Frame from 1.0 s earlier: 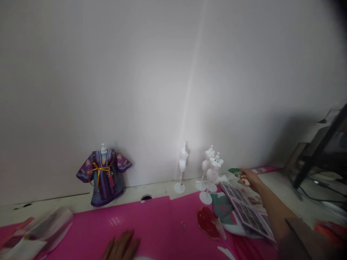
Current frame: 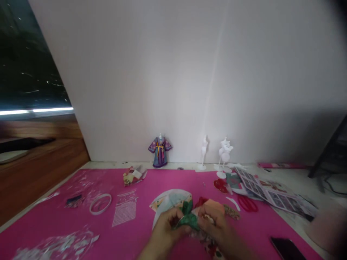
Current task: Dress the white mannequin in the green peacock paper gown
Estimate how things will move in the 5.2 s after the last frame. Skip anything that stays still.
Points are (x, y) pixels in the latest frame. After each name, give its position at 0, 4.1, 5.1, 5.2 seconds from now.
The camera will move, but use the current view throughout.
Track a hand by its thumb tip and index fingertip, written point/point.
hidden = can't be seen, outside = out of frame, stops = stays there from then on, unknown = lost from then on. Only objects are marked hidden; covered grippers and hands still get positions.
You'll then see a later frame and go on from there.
green bodice piece with pale backing: (188, 216) (153, 255) outside outside
cream floral sleeve piece: (210, 244) hidden (161, 257) (161, 255)
left hand: (194, 234)/(184, 230) (154, 252)/outside (158, 253)/outside (157, 253)/outside

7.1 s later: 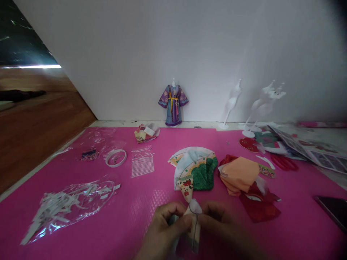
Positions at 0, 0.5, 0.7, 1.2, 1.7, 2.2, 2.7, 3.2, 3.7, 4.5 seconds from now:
green bodice piece with pale backing: (173, 222) (172, 239) (173, 234) (174, 220) (168, 215) (171, 227) (171, 218) (175, 225) (173, 223) (171, 241)
cream floral sleeve piece: (193, 225) (188, 217) (190, 211) (193, 207) (187, 211) (191, 211) (192, 220) (201, 229) (199, 228) (190, 213)
left hand: (192, 216)/(189, 228) (186, 205)/(186, 216) (184, 201)/(188, 208) (194, 214)/(189, 207) (187, 208)/(184, 203) (189, 209)/(183, 213) (193, 209)/(184, 215) (198, 223)/(193, 218) (196, 222)/(191, 215) (189, 209)/(183, 206)
right hand: (197, 217)/(199, 224) (201, 210)/(200, 217) (201, 210)/(193, 212) (191, 218)/(202, 216) (194, 213)/(202, 215) (201, 204)/(205, 214) (203, 204)/(206, 210) (197, 213)/(201, 222) (198, 210)/(203, 223) (192, 232)/(196, 233)

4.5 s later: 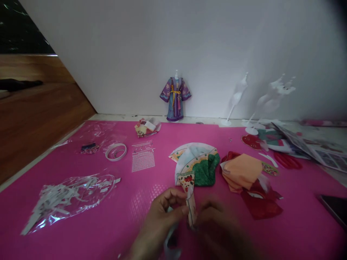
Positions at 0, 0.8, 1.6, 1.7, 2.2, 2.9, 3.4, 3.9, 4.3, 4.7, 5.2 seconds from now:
green bodice piece with pale backing: (172, 237) (173, 222) (180, 233) (179, 232) (177, 227) (175, 220) (174, 221) (174, 220) (175, 219) (175, 217) (174, 226)
cream floral sleeve piece: (191, 209) (197, 225) (203, 222) (202, 223) (200, 225) (201, 222) (196, 214) (197, 211) (197, 210) (197, 212) (191, 210)
left hand: (191, 205)/(185, 201) (193, 222)/(189, 228) (194, 227)/(196, 237) (193, 224)/(195, 233) (192, 227)/(201, 231) (190, 210)/(187, 212) (194, 213)/(190, 223) (192, 212)/(192, 219) (192, 212)/(189, 222) (196, 212)/(192, 221) (174, 188)/(185, 197)
right hand: (193, 228)/(197, 229) (204, 218)/(207, 224) (209, 203)/(204, 204) (211, 211)/(202, 204) (200, 218)/(202, 221) (205, 217)/(204, 221) (211, 209)/(202, 207) (205, 205)/(206, 202) (207, 201)/(203, 201) (205, 205)/(205, 203) (206, 205)/(205, 203)

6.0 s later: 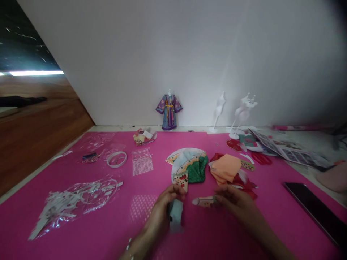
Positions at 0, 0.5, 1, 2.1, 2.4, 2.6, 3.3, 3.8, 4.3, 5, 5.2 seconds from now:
green peacock gown skirt: (189, 165) (189, 165) (189, 165) (189, 175) (194, 181) (189, 169) stops
green bodice piece with pale backing: (176, 215) (181, 209) (198, 203) (206, 202) stops
cream floral sleeve piece: (182, 181) (182, 181) (182, 181) (154, 174) (167, 178) (177, 185) (187, 189) (191, 191) (188, 192) (189, 193) (189, 201)
left hand: (178, 195)/(183, 194) (184, 202)/(184, 194) (189, 205)/(188, 198) (153, 169)/(151, 171) (163, 176)/(163, 177) (171, 181)/(177, 182) (182, 194)/(180, 192) (179, 194)/(176, 190) (185, 198)/(183, 192) (184, 195)/(178, 193) (179, 192)/(175, 189)
right hand: (215, 196)/(213, 194) (198, 216)/(195, 217) (203, 203)/(200, 204) (200, 158)/(199, 163) (200, 163)/(199, 155) (189, 180)/(186, 180) (192, 189)/(199, 188) (200, 184)/(203, 181) (196, 191)/(200, 182) (195, 195)/(189, 184) (200, 202)/(192, 208)

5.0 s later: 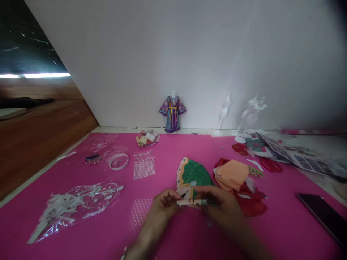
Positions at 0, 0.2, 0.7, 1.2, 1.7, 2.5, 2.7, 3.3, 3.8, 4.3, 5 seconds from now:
green peacock gown skirt: (194, 178) (194, 178) (199, 184) (194, 186) (191, 199) (191, 205) (192, 215) (200, 251) outside outside outside
cream floral sleeve piece: (192, 202) (192, 212) (216, 222) (222, 230) (222, 230) (222, 230) (222, 230) (222, 230) (222, 230) hidden hidden
left hand: (187, 204)/(181, 201) (182, 200)/(178, 197) (183, 201)/(187, 195) (187, 205)/(186, 211) (174, 190)/(188, 190) (176, 200)/(176, 192) (179, 221)/(177, 211) (181, 237)/(191, 207) outside/(198, 245) (171, 196)/(172, 205) (160, 180)/(156, 190)
right hand: (199, 205)/(193, 192) (205, 213)/(196, 220) (237, 237)/(226, 236) (212, 188)/(215, 191) (201, 180)/(204, 177) (214, 184)/(211, 183) (207, 185)/(202, 175) (197, 190)/(186, 208) (225, 191)/(211, 181) (262, 190)/(245, 169) (214, 198)/(203, 185)

